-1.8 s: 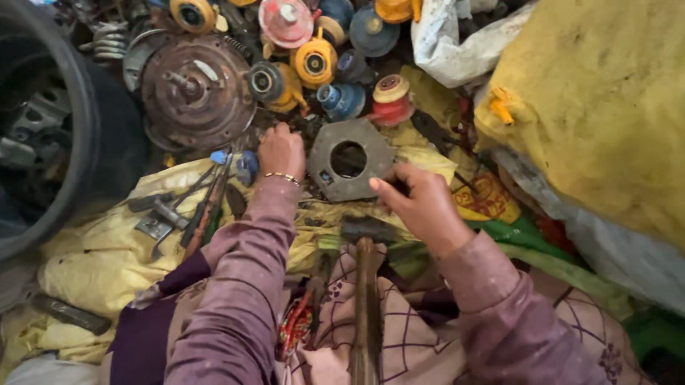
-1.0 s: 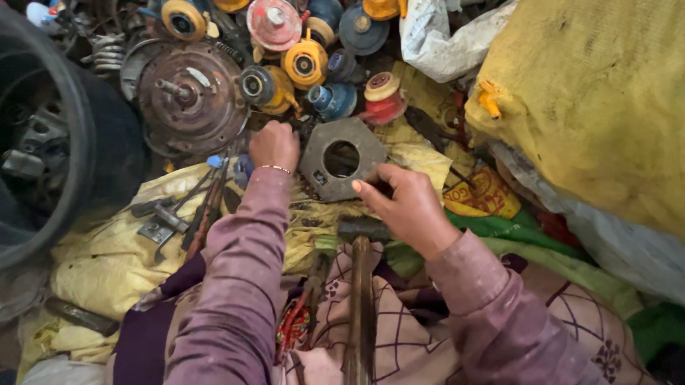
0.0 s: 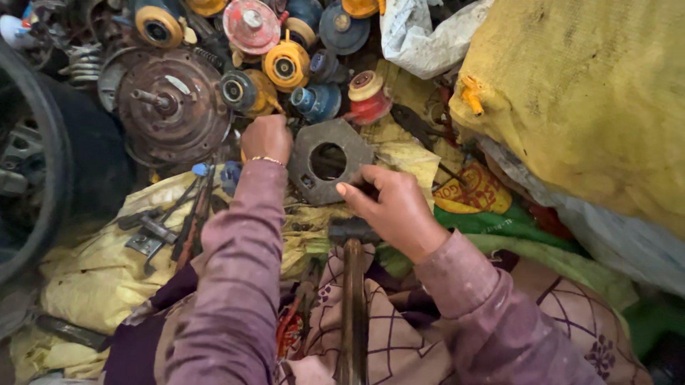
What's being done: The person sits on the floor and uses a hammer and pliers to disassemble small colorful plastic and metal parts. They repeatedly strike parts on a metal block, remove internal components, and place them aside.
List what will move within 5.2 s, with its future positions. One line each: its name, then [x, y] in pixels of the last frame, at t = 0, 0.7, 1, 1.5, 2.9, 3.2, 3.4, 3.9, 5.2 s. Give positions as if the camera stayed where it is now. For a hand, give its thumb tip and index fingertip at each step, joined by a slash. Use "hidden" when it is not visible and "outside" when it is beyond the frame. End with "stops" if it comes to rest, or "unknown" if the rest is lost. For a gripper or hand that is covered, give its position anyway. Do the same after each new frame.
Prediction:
small yellow and red regulator piece: hidden [257, 153] [259, 153] [270, 165] stops
handful of small whitish scraps: [246, 143] [202, 163] hidden hidden [234, 172] [337, 15] hidden hidden hidden
left hand: [285, 121]/[285, 120] [191, 143]/[203, 137] [252, 137]/[246, 143] [246, 130]/[249, 135] [225, 134]/[222, 132] [332, 34]/[323, 8] outside [252, 303]/[249, 279] [214, 193]/[218, 181]
right hand: [340, 190]/[356, 190] [337, 190]/[355, 189] [340, 190]/[356, 190] [339, 190]/[354, 191] [337, 185]/[348, 182] [342, 176]/[357, 181] [346, 169]/[357, 174] [356, 147]/[375, 154] [367, 180]/[386, 178]

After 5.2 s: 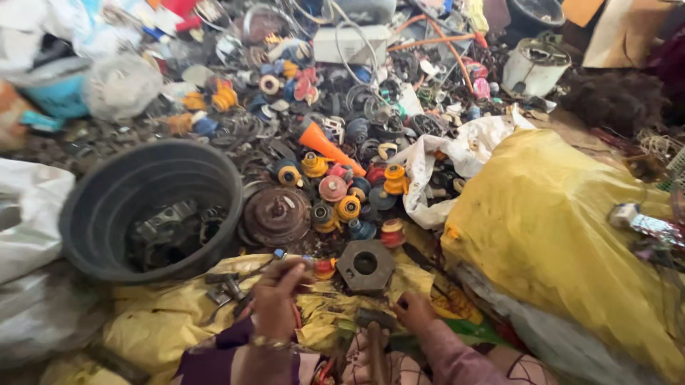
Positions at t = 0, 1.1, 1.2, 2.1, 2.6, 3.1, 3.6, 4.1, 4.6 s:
blue gas regulator: [362, 230] [364, 226] [376, 216] [374, 287] [361, 299] [353, 290] [351, 285] [342, 283] [347, 286]
hammer with wooden handle: [375, 338] [375, 338] [375, 338] [375, 338] [375, 338] [372, 339] [407, 310] [363, 284] [373, 269]
left hand: [298, 271]/[301, 266] [318, 280]/[320, 280] [318, 276]/[322, 279] [364, 311]/[356, 305] [363, 305]/[360, 303] [358, 305]/[347, 297] [355, 299]/[338, 280] [347, 305]/[337, 304] [340, 305]/[332, 307]
right hand: [382, 300]/[394, 302] [366, 220]/[379, 216] [388, 212]/[393, 217] [389, 297]/[378, 301] [380, 319]/[387, 319] [361, 360]/[373, 348] [412, 331]/[414, 331] [375, 326]/[389, 318] [382, 311]/[390, 318]

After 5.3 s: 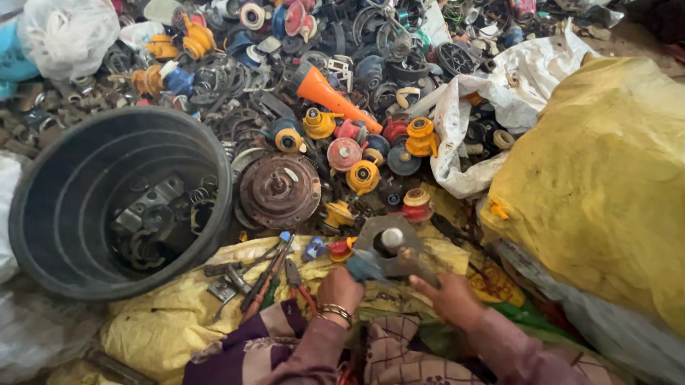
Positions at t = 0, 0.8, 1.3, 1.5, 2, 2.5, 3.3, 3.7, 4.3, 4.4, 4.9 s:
hammer with wooden handle: [406, 257] [476, 267] [544, 278] [393, 269] [443, 260] [577, 262] [392, 259] [567, 270] [482, 248] [585, 275] [462, 232]
right hand: [409, 278]/[423, 282] [442, 293]/[446, 296] [465, 295]/[462, 294] [404, 295]/[422, 299] [417, 287]/[422, 279] [484, 284]/[474, 280] [402, 285]/[418, 290] [491, 273]/[479, 274] [455, 287]/[462, 288] [480, 283]/[476, 276] [450, 275]/[450, 275]

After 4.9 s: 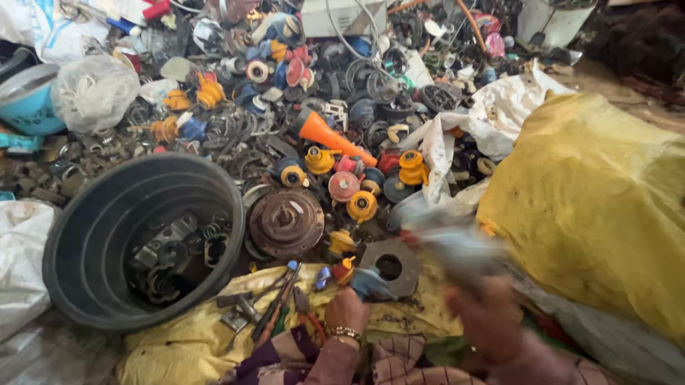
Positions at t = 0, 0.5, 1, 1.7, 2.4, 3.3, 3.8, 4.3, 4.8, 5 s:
hammer with wooden handle: [455, 251] [418, 257] [454, 302] [459, 299] [397, 293] [574, 281] [471, 260] [398, 282] [388, 294] [422, 263]
left hand: [360, 301]/[354, 301] [353, 293]/[351, 297] [392, 310]/[387, 306] [392, 309]/[385, 312] [373, 300]/[369, 302] [376, 295]/[371, 298] [374, 295]/[367, 300] [374, 290]/[367, 300] [376, 294]/[369, 299] [376, 300]/[370, 303]
right hand: [447, 292]/[448, 293] [416, 281]/[425, 299] [443, 290]/[436, 293] [445, 289]/[449, 297] [405, 324]/[420, 328] [494, 301]/[478, 312] [465, 305]/[459, 313] [418, 317]/[425, 328] [401, 318]/[420, 321] [438, 302]/[428, 296]

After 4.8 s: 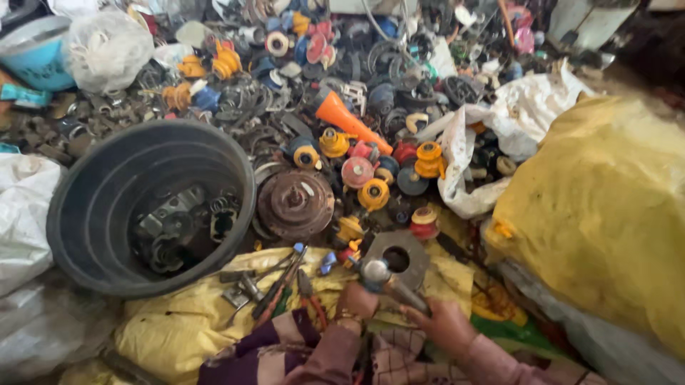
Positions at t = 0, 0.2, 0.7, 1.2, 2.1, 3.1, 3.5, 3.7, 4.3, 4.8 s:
hammer with wooden handle: [391, 284] [431, 258] [392, 278] [399, 280] [407, 263] [406, 276] [548, 297] [398, 283] [401, 286] [454, 271]
left hand: [378, 284]/[369, 287] [377, 289]/[370, 292] [376, 287]/[369, 288] [376, 285]/[372, 286] [363, 286]/[358, 289] [377, 297]/[367, 298] [376, 298]/[369, 297] [380, 293]/[368, 290] [377, 292]/[372, 291] [372, 294]/[366, 294]
right hand: [402, 310]/[420, 315] [444, 298]/[434, 291] [402, 307]/[417, 316] [404, 306]/[423, 311] [417, 300]/[425, 306] [412, 306]/[425, 318] [492, 316]/[483, 318] [410, 311]/[423, 318] [408, 314]/[429, 322] [425, 301]/[435, 306]

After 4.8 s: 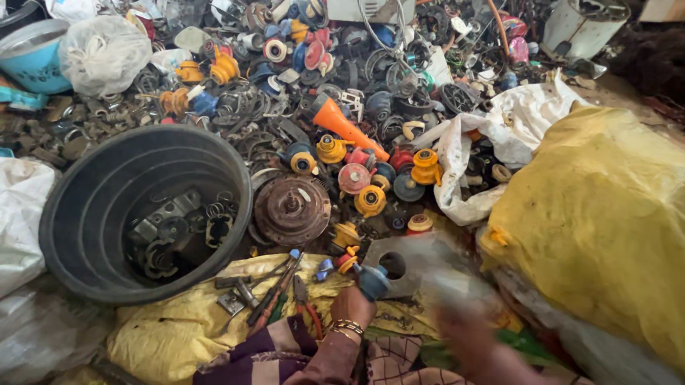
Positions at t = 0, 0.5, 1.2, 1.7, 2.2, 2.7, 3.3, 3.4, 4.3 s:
hammer with wooden handle: [449, 278] [619, 292] [505, 290] [544, 292] [420, 272] [388, 298] [392, 293] [399, 286] [562, 289]
right hand: [421, 309]/[431, 313] [526, 321]/[500, 318] [450, 305]/[454, 307] [486, 309]/[484, 304] [430, 306]/[433, 306] [399, 321]/[420, 325] [400, 317]/[419, 321] [405, 318]/[424, 330] [488, 300]/[482, 297]

